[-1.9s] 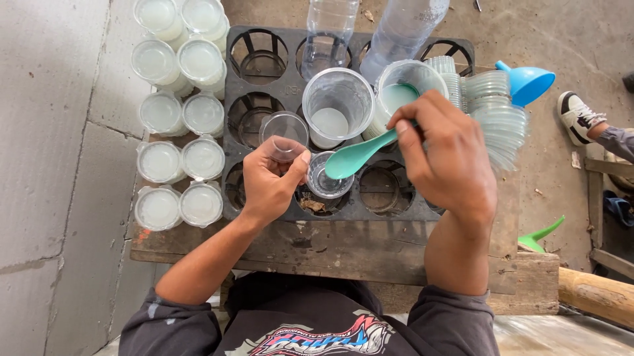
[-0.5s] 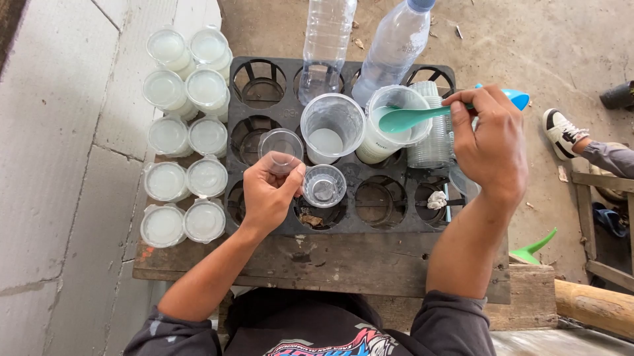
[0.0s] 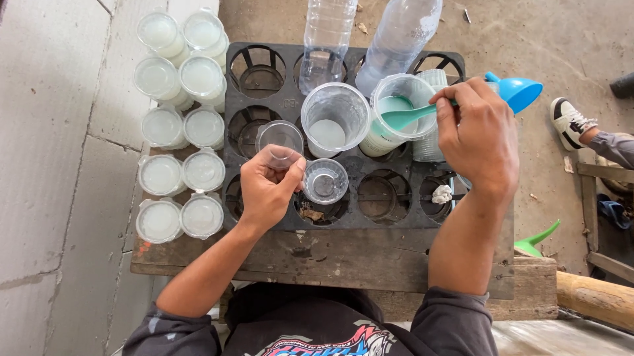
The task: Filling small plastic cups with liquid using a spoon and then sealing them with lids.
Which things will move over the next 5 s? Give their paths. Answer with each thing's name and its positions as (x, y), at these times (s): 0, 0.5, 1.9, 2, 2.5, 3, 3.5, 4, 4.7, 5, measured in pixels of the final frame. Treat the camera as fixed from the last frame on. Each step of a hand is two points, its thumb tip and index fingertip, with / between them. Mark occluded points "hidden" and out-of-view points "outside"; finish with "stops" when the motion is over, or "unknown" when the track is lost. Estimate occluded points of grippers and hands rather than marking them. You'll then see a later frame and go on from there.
teal plastic spoon: (414, 114) (432, 112) (417, 117) (432, 108) (416, 109) (421, 111) (412, 126) (348, 162) (430, 110) (416, 113)
right hand: (444, 99)/(436, 103) (477, 94)/(464, 98) (465, 101)/(453, 106) (485, 93)/(468, 95) (453, 96)/(444, 98) (465, 94)/(454, 101) (463, 103)/(450, 110) (377, 136)/(369, 136) (474, 94)/(464, 96) (447, 95)/(442, 98)

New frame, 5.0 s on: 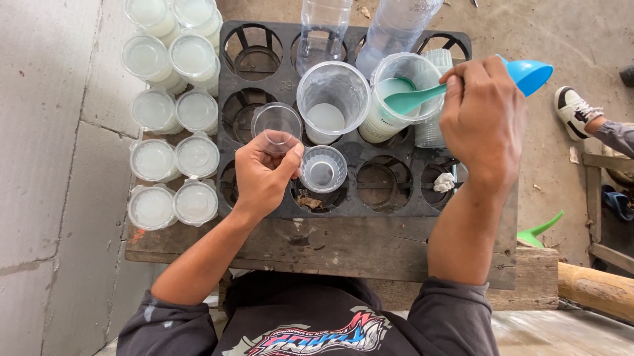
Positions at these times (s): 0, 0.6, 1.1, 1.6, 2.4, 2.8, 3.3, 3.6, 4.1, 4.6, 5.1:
teal plastic spoon: (420, 97) (439, 95) (354, 144) (403, 110) (415, 95) (432, 90) (394, 125) (341, 153) (423, 99) (416, 97) (428, 94)
right hand: (454, 77)/(448, 80) (493, 78)/(474, 82) (390, 115)/(385, 115) (451, 86)/(442, 88) (449, 75)/(442, 81) (483, 73)/(469, 80) (444, 97)/(433, 104) (374, 126)/(368, 125) (483, 84)/(467, 84) (452, 81)/(445, 83) (481, 78)/(466, 82)

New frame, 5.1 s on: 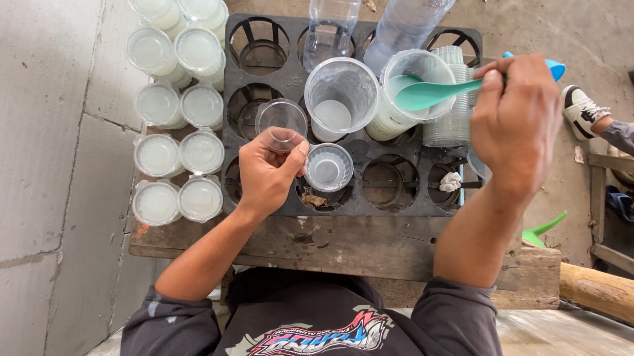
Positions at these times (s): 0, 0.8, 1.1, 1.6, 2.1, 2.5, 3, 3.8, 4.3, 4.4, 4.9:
teal plastic spoon: (440, 92) (354, 153) (375, 137) (450, 85) (423, 93) (437, 91) (404, 121) (430, 98) (431, 92) (427, 94) (447, 89)
right hand: (496, 76)/(480, 80) (390, 128)/(383, 125) (422, 112)/(416, 110) (502, 74)/(494, 73) (457, 76)/(450, 80) (492, 76)/(476, 80) (460, 92)/(447, 101) (492, 77)/(477, 81) (474, 74)/(465, 76) (465, 76)/(456, 79) (503, 73)/(485, 76)

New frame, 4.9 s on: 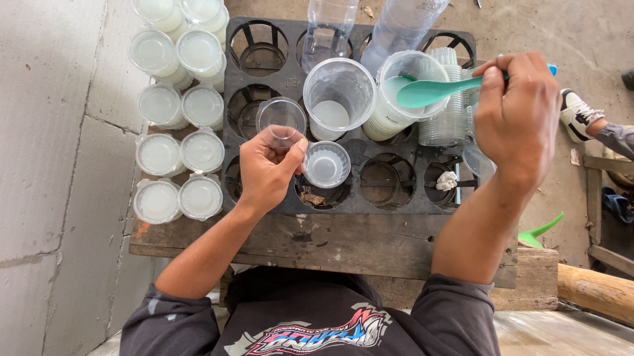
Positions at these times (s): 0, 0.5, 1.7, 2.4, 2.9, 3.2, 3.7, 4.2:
teal plastic spoon: (442, 89) (398, 123) (443, 91) (424, 92) (422, 93) (435, 87) (398, 121) (365, 137)
right hand: (496, 73)/(479, 76) (448, 92)/(436, 97) (502, 75)/(488, 77) (455, 78)/(455, 79) (451, 78)/(454, 80) (479, 72)/(473, 77) (443, 100)/(436, 100) (404, 117)/(397, 113)

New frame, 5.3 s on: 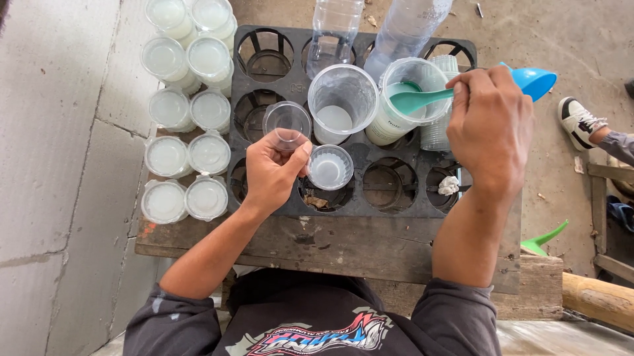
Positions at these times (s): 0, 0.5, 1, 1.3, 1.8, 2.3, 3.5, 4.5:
teal plastic spoon: (424, 98) (433, 99) (435, 101) (407, 121) (355, 146) (450, 85) (443, 93) (354, 144)
right hand: (460, 83)/(453, 84) (480, 83)/(468, 88) (493, 86)/(475, 91) (459, 97)/(446, 104) (392, 126)/(380, 122) (507, 74)/(494, 74) (495, 78)/(479, 83) (386, 122)/(380, 119)

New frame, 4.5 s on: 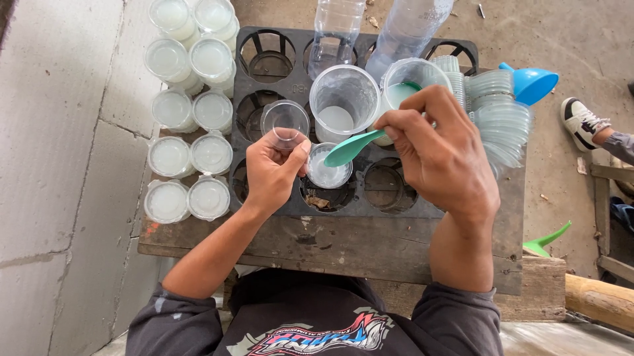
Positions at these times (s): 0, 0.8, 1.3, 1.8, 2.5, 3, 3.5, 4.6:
teal plastic spoon: (357, 144) (369, 139) (368, 143) (368, 149) (373, 152) (375, 146) (494, 93) (423, 101)
right hand: (388, 123)/(383, 119) (407, 124)/(399, 116) (404, 144)/(394, 128) (408, 153)/(394, 136) (416, 155)/(405, 140) (422, 146)/(412, 132) (549, 93)/(542, 86) (456, 91)/(443, 93)

